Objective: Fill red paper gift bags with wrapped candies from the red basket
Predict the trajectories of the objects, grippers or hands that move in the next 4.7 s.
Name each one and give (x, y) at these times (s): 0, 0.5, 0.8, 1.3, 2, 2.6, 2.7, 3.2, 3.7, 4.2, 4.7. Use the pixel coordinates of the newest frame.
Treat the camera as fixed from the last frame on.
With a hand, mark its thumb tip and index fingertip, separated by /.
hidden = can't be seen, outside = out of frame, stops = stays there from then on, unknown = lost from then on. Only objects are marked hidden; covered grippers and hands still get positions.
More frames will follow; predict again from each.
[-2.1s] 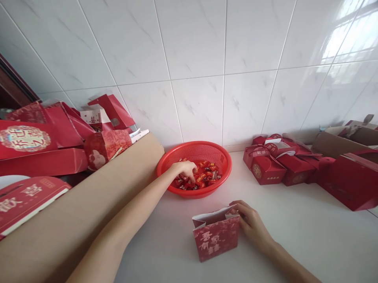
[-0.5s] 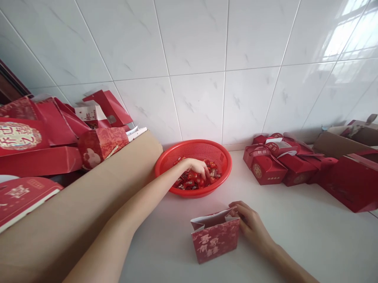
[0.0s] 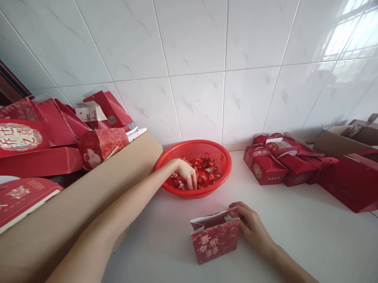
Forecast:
left hand: (191, 191)/(196, 192) (189, 170)/(193, 168) (184, 190)/(187, 187) (194, 177)/(191, 176) (200, 172)/(199, 172) (199, 160)/(196, 164) (199, 160)/(196, 164) (199, 167)/(198, 168) (205, 160)/(200, 165) (197, 166)/(204, 161) (201, 158)/(202, 160)

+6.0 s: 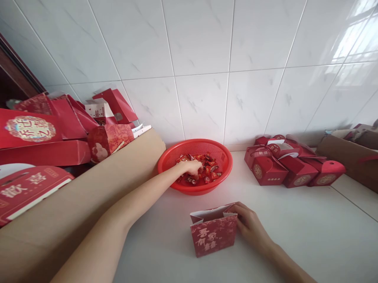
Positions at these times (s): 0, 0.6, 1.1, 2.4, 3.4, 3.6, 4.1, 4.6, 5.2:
left hand: (197, 181)/(199, 176) (200, 152)/(203, 163) (196, 162)/(202, 159) (195, 152)/(198, 146) (184, 163)/(182, 163) (182, 167)/(180, 166) (192, 159)/(189, 160) (198, 166)/(192, 164) (210, 140)/(207, 147)
right hand: (232, 213)/(225, 218) (231, 213)/(225, 218) (231, 213)/(225, 218) (206, 152)/(205, 150) (206, 154)/(205, 155) (207, 154)/(206, 155) (208, 153)/(206, 154) (207, 152)/(206, 154) (205, 149)/(209, 148)

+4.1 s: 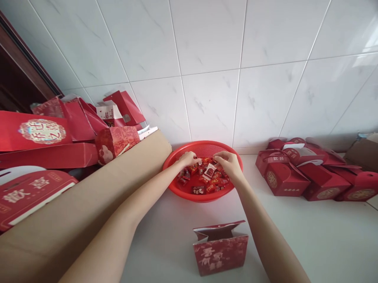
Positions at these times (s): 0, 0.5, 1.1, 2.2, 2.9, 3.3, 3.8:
red and white wrapped candies: hidden hidden (218, 153) (222, 148) (227, 150) stops
left hand: (199, 161)/(195, 163) (205, 169)/(199, 167) (218, 144)/(215, 151) unknown
right hand: (215, 157)/(213, 158) (215, 156)/(213, 158) (213, 153)/(217, 151) (221, 151)/(226, 151) (225, 148)/(227, 150) stops

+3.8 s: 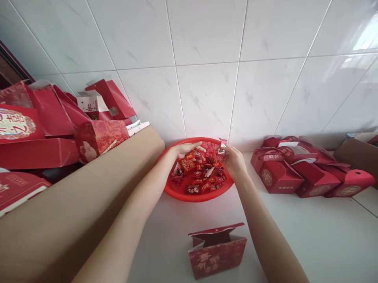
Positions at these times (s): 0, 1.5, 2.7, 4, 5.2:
red floral paper gift bag: (217, 253) (217, 253) (217, 253) (221, 247) (219, 244)
red and white wrapped candies: (222, 149) (221, 149) (237, 230) hidden hidden
small red wrapped candies: hidden hidden (171, 239) (188, 224) (212, 203)
left hand: (205, 142)/(207, 153) (201, 172)/(199, 165) (203, 265)/(201, 249) (209, 255)/(211, 211) (229, 204)/(229, 201)
right hand: (221, 146)/(223, 147) (219, 149)/(221, 149) (240, 236)/(234, 215) (223, 228)/(221, 226) (226, 220)/(227, 208)

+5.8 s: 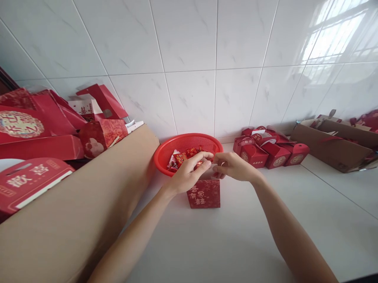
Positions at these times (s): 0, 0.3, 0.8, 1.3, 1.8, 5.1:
red floral paper gift bag: (204, 189) (206, 188) (206, 187) (210, 187) (214, 182) (319, 163)
left hand: (211, 161)/(216, 158) (205, 165)/(211, 158) (198, 177)/(200, 165) (196, 167)/(198, 158) (199, 170)/(203, 167) unknown
right hand: (213, 169)/(215, 169) (213, 167)/(219, 166) (213, 166)/(217, 168) (213, 168)/(206, 162) (216, 161)/(214, 160) (229, 200)/(223, 201)

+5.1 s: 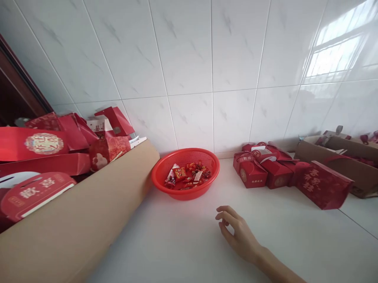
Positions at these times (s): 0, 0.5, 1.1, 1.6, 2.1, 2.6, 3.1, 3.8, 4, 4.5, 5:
red gift box with rounded flaps: (35, 144) (123, 172) (197, 195) (204, 215) (203, 220) (199, 230) (197, 234) (197, 228) (198, 228) (195, 230) (195, 230)
red gift box with cord handle: hidden hidden (127, 229) (154, 243) (139, 215) stops
right hand: (222, 223)/(216, 224) (222, 224)/(217, 228) (223, 213)/(220, 211) (216, 223)/(220, 199) (203, 224)/(207, 211) (199, 216)/(209, 233) (203, 215)/(202, 203) (202, 204)/(208, 204) (201, 208)/(203, 201) (209, 158)/(211, 163) (206, 164)/(206, 167)

